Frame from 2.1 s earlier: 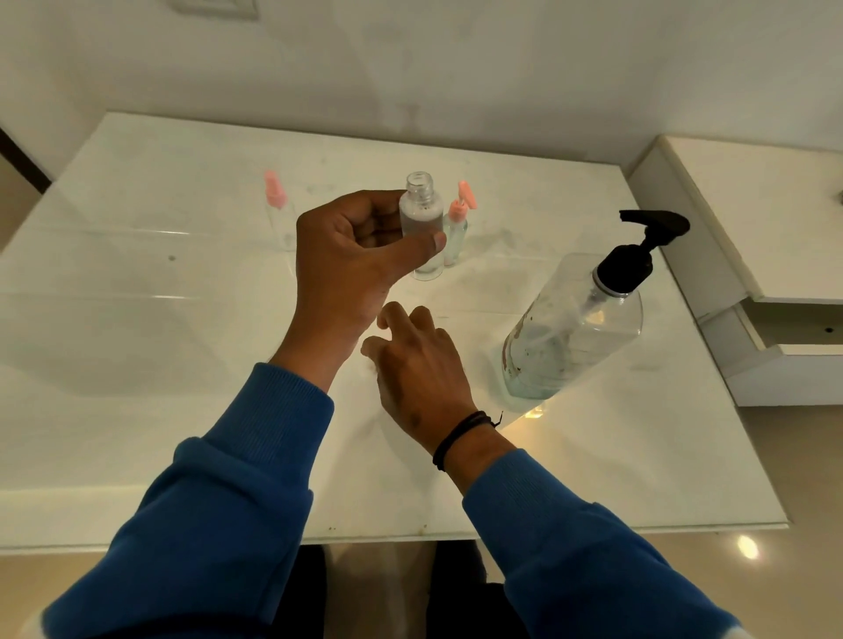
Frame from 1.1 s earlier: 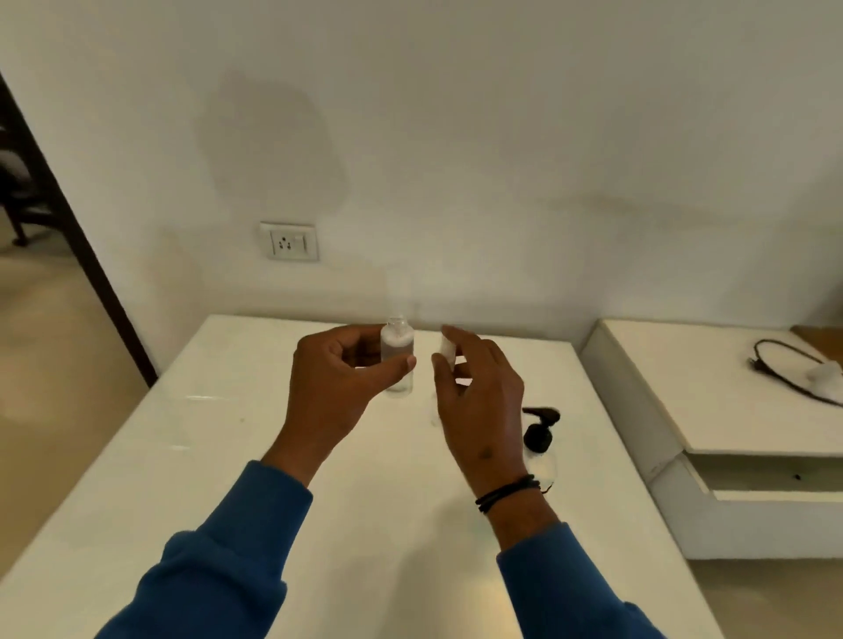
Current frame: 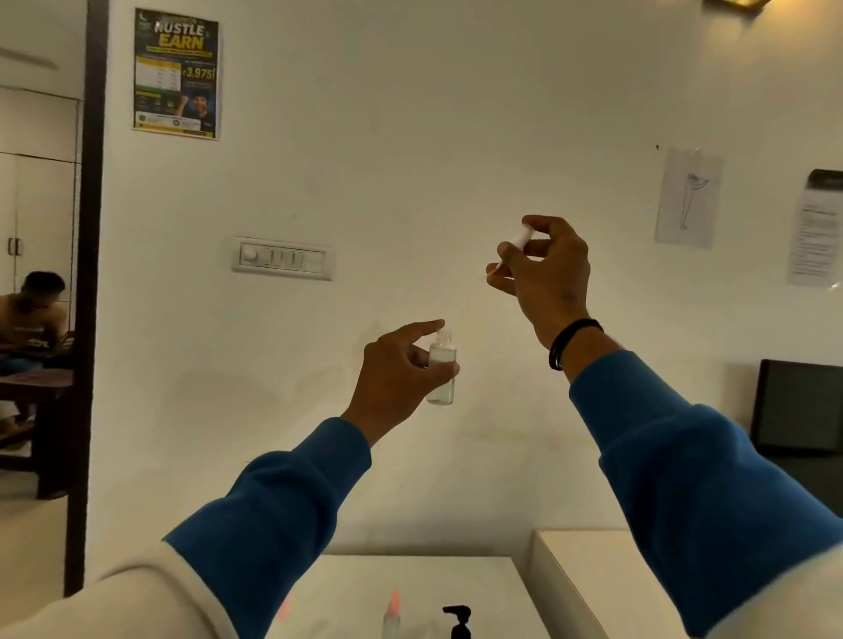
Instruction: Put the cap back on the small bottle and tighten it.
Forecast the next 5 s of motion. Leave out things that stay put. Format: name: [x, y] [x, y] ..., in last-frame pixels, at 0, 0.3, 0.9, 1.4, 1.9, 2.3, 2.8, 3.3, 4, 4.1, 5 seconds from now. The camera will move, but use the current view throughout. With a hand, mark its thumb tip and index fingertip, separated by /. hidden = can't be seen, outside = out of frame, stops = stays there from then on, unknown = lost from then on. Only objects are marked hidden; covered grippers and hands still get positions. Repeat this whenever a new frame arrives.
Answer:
small clear filled bottle: [441, 372] [453, 363] [454, 359] [451, 362] [454, 363] [449, 369] [454, 365] [465, 362] [461, 363] [460, 360] [459, 368]
white spray cap: [522, 238] [532, 233] [536, 250] [514, 261] [465, 290] [456, 307] [462, 307] [474, 302] [469, 304] [468, 302] [465, 313]
left hand: [454, 363]/[441, 320] [465, 351]/[448, 312] [464, 348]/[445, 309] [462, 349]/[443, 311] [469, 352]/[449, 314] [465, 355]/[446, 321] [468, 349]/[449, 328] [479, 346]/[461, 324] [478, 346]/[456, 325] [476, 345]/[454, 322] [477, 355]/[452, 332]
right hand: [505, 249]/[524, 222] [512, 240]/[537, 217] [512, 254]/[540, 236] [494, 270]/[518, 243] [454, 298]/[468, 268] [447, 317]/[458, 288] [450, 318]/[463, 290] [469, 314]/[473, 285] [456, 307]/[468, 285] [463, 309]/[468, 284] [459, 325]/[465, 300]

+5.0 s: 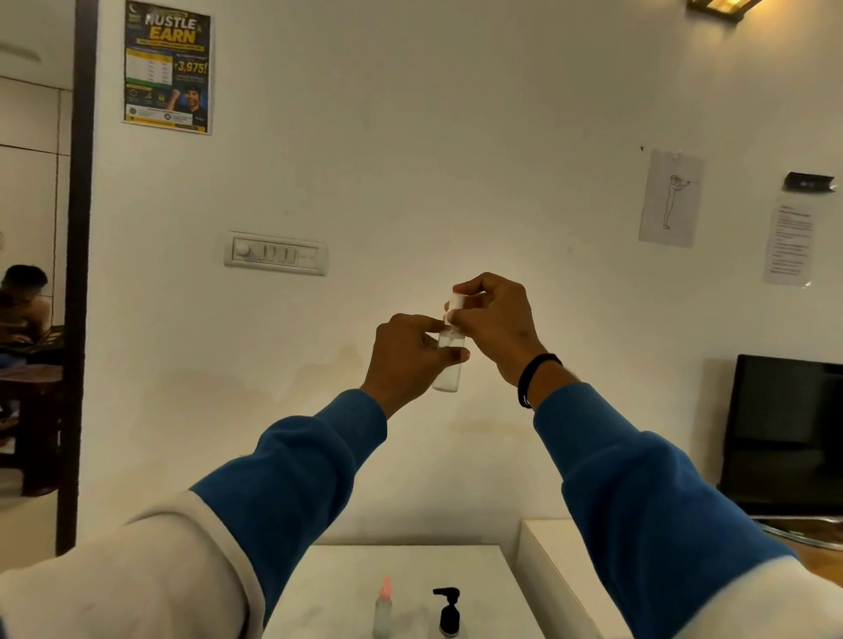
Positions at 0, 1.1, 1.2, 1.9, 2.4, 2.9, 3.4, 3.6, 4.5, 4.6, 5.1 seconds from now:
small clear filled bottle: [449, 360] [448, 372] [446, 373] [444, 372] [441, 370] [446, 367] [445, 359] [442, 362] [393, 503] [383, 524] [344, 602]
white spray cap: [456, 307] [453, 324] [455, 324] [450, 324] [447, 323] [449, 317] [449, 312] [446, 317] [395, 466] [384, 488] [346, 578]
left hand: [466, 347]/[443, 326] [467, 358]/[444, 337] [466, 360]/[443, 338] [463, 359]/[440, 344] [460, 359]/[437, 347] [460, 354]/[444, 344] [458, 346]/[440, 333] [458, 346]/[438, 335] [402, 496]/[388, 477] [390, 516]/[375, 498] [352, 601]/[344, 588]
right hand: [450, 318]/[455, 295] [458, 331]/[455, 313] [450, 334]/[456, 314] [444, 335]/[450, 313] [440, 330]/[447, 310] [444, 326]/[446, 303] [441, 314]/[464, 288] [440, 318]/[458, 309] [390, 487]/[403, 477] [380, 509]/[392, 499] [344, 595]/[352, 586]

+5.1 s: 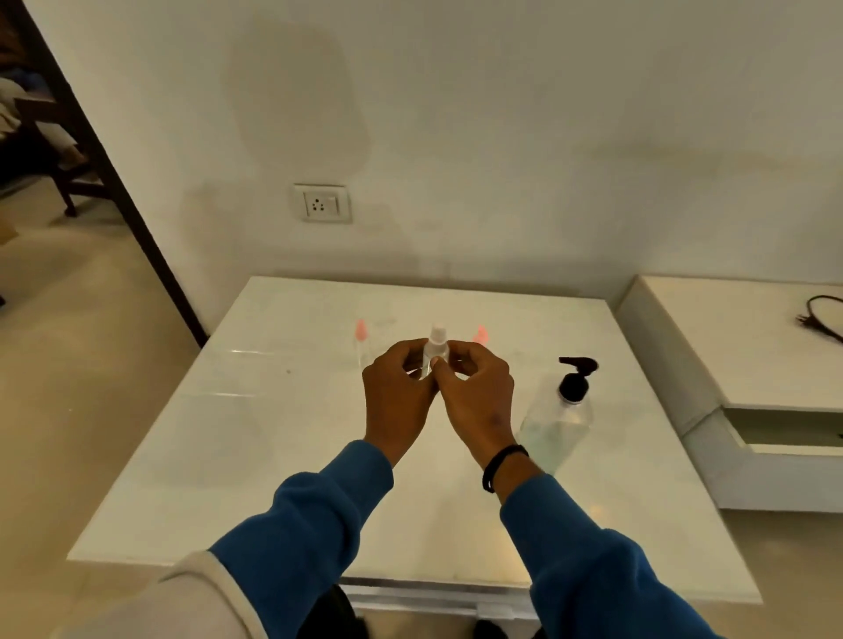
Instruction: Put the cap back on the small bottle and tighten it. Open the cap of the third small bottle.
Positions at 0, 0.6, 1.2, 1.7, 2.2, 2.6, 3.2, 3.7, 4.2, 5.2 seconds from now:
small clear filled bottle: [436, 362] [416, 369] [419, 350] stops
white spray cap: [437, 337] [415, 352] [420, 334] [419, 334] [419, 336] [419, 336] [419, 336] [419, 336] hidden hidden
small clear empty bottle: [364, 354] [364, 354] [364, 354] [364, 354] [364, 354] [364, 354] [367, 359] [389, 377] [454, 304] outside
pink spray cap: [361, 329] [361, 329] [361, 329] [361, 329] [361, 329] [361, 329] [365, 338] [389, 350] [456, 260] hidden
left hand: [445, 360]/[434, 344] [416, 373]/[411, 361] [417, 355]/[412, 343] [410, 362]/[401, 347] [375, 373]/[362, 368] [369, 360]/[341, 342] [368, 361]/[359, 351] [391, 379]/[386, 368] [462, 310]/[445, 293] outside
right hand: [435, 354]/[444, 344] [420, 371]/[429, 363] [424, 354]/[427, 346] [421, 359]/[431, 352] [401, 372]/[406, 369] [367, 359]/[382, 342] [371, 361]/[369, 347] [394, 369]/[400, 355] [459, 289]/[467, 281] unknown

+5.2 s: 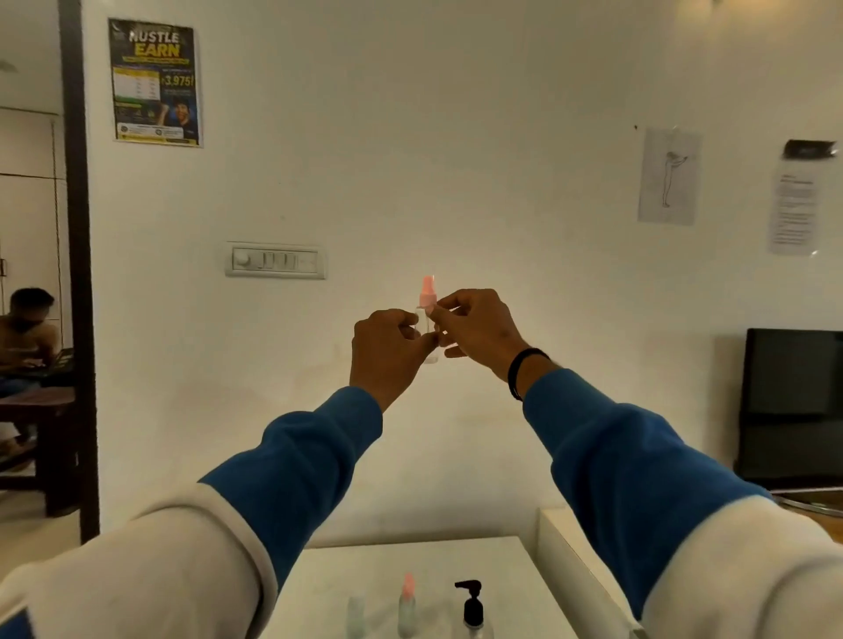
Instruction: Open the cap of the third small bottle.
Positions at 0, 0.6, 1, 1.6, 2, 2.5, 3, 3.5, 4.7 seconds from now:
small clear empty bottle: [427, 333] [441, 311] [444, 325] [445, 333] [444, 333] [442, 346] stops
pink spray cap: [428, 291] [444, 262] [446, 273] [446, 292] [445, 292] [444, 304] [442, 309] [441, 303] [445, 310]
left hand: [440, 328]/[414, 319] [467, 302]/[432, 299] [466, 317]/[436, 324] [468, 325]/[430, 339] [466, 324]/[429, 339] [463, 338]/[429, 351] [462, 344]/[430, 353] stops
right hand: [428, 308]/[436, 313] [427, 266]/[459, 279] [423, 280]/[457, 288] [427, 280]/[447, 279] [431, 288]/[445, 287] [438, 295]/[442, 295] [439, 305]/[433, 303] [433, 311]/[430, 301] [422, 306]/[453, 304]

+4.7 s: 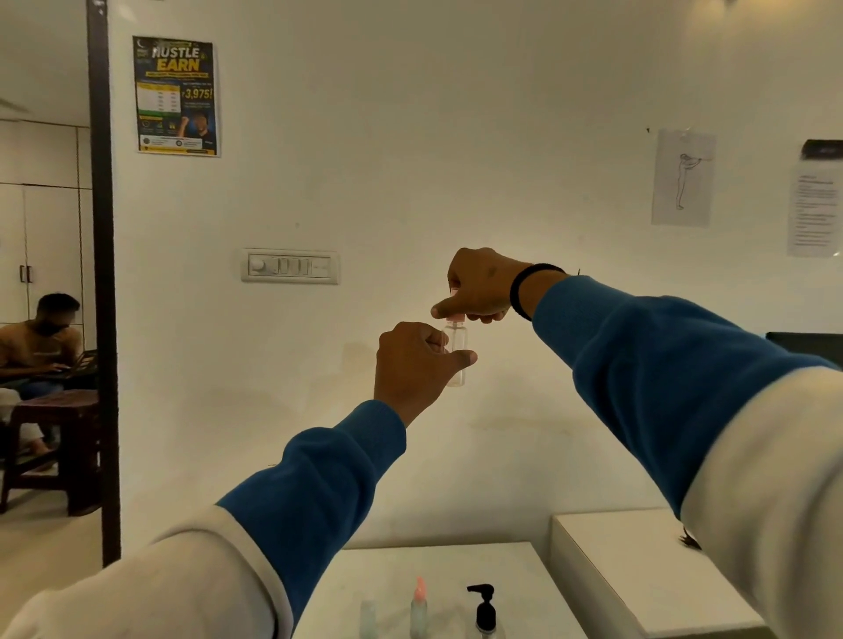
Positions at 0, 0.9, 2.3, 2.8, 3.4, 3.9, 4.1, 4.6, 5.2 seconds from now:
left hand: [476, 350]/[446, 354] [476, 350]/[448, 357] [477, 356]/[447, 364] [479, 360]/[446, 371] [485, 361]/[457, 368] [476, 362]/[447, 367] stops
right hand: [433, 311]/[465, 308] [430, 314]/[453, 306] [440, 323]/[444, 316] [434, 314]/[449, 311] [451, 327]/[464, 324] [453, 328]/[460, 330] [443, 325]/[447, 321] [437, 324]/[459, 319] [446, 319]/[467, 322]

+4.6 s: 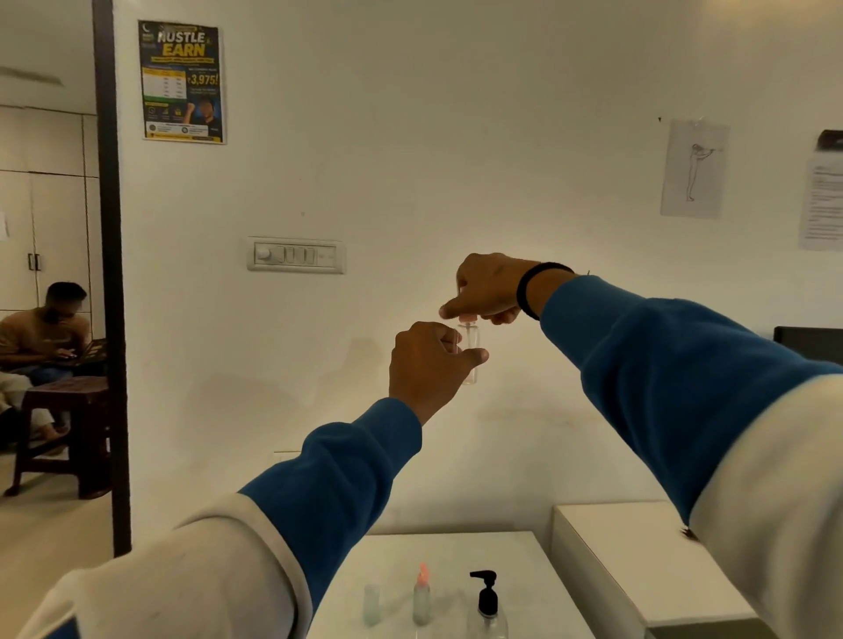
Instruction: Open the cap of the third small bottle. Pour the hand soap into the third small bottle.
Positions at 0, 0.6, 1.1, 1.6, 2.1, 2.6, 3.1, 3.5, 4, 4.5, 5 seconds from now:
small clear empty bottle: [468, 353] [466, 356] [464, 352] [458, 350] [446, 347] [438, 359] [398, 469] [352, 638] outside outside outside
pink spray cap: [468, 316] [467, 316] [469, 300] [473, 277] [493, 249] [513, 295] [454, 457] outside outside outside hidden
left hand: [488, 349]/[457, 358] [485, 351]/[453, 361] [485, 348]/[456, 355] [478, 347]/[449, 355] [466, 347]/[440, 356] [454, 364]/[428, 371] [410, 482]/[396, 468] outside/[352, 636] outside outside outside
right hand: [444, 313]/[466, 309] [452, 309]/[473, 311] [476, 302]/[464, 300] [476, 285]/[466, 276] [488, 257]/[482, 249] [500, 296]/[514, 295] [449, 456]/[463, 469] outside/[405, 638] outside outside outside

